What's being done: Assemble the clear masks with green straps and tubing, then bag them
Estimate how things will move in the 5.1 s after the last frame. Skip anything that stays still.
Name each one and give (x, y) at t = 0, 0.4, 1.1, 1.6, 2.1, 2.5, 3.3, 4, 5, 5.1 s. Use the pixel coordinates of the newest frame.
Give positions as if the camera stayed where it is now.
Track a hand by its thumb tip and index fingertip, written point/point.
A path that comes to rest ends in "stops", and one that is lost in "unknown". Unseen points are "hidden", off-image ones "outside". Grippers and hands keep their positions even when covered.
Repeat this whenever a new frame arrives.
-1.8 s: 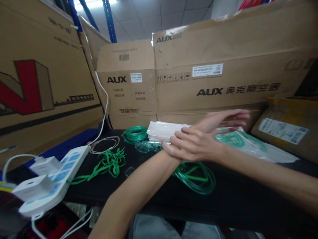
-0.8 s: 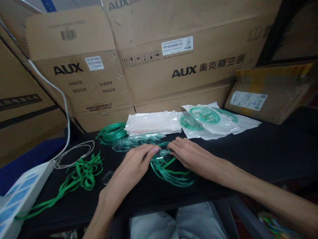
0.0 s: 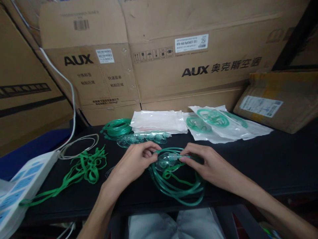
coil of green tubing: (176, 177) (176, 180) (181, 183) (179, 185) (178, 182) (176, 181) (233, 105) (106, 118) (114, 128) (114, 128)
clear oxygen mask: (168, 160) (172, 146) (161, 163) (158, 167) (145, 152) (142, 153) (143, 162) (147, 160) stops
green elastic strap: (174, 174) (177, 164) (171, 181) (168, 181) (161, 164) (159, 162) (157, 177) (158, 178) (159, 176) (159, 175)
left hand: (157, 155)/(162, 152) (155, 153)/(159, 152) (175, 162)/(176, 164) (171, 170)/(172, 168) (154, 147)/(152, 147) (150, 143)/(152, 140) (147, 150)/(151, 152) (150, 152)/(155, 154) stops
right hand: (180, 158)/(182, 162) (183, 153)/(185, 159) (176, 166)/(175, 167) (176, 170)/(177, 175) (177, 165)/(171, 158) (197, 234)/(184, 197) (206, 77)/(194, 89) (101, 99)/(109, 103) (118, 133)/(118, 128) (118, 132)/(117, 127)

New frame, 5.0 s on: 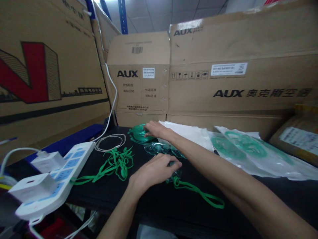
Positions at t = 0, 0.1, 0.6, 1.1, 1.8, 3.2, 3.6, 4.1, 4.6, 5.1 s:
clear oxygen mask: (172, 172) (172, 172) (173, 169) (191, 158) (207, 150) (212, 168) (215, 169) (213, 170) (213, 174) (210, 167)
green elastic strap: (196, 191) (196, 190) (198, 190) (211, 188) (211, 179) (204, 182) (199, 179) (202, 177) (196, 179) (194, 170)
left hand: (181, 163)/(183, 167) (181, 163)/(182, 166) (182, 160)/(184, 163) (199, 159)/(195, 153) (196, 155)/(193, 151) (198, 167)/(192, 174) (201, 169)/(199, 162) (201, 174)/(199, 178) (203, 171)/(198, 169) (199, 171)/(193, 177)
right hand: (145, 137)/(145, 132) (145, 136)/(144, 132) (167, 138)/(165, 137) (195, 166)/(188, 159) (213, 154)/(212, 155) (206, 167)/(197, 165) (207, 166)/(197, 164) (204, 168)/(193, 160) (208, 165)/(193, 158) (204, 169)/(202, 162)

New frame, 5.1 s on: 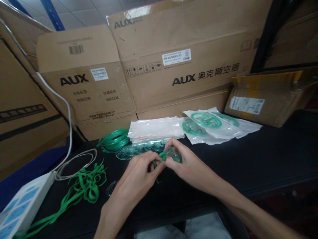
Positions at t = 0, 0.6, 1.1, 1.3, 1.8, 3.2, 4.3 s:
clear oxygen mask: (172, 155) (174, 149) (175, 149) (174, 150) (172, 152) (180, 141) (165, 157)
green elastic strap: (160, 164) (164, 161) (159, 177) (158, 176) (156, 171) (160, 175) hidden
left hand: (165, 163)/(162, 170) (170, 169)/(162, 181) (170, 160)/(164, 171) (165, 158)/(163, 168) (162, 156)/(161, 160) (155, 180)/(156, 182) (159, 148)/(160, 166)
right hand: (167, 160)/(165, 154) (166, 151)/(168, 148) (167, 149)/(169, 150) (165, 151)/(168, 150) (164, 154)/(166, 151) (173, 143)/(173, 140) (161, 160)/(154, 149)

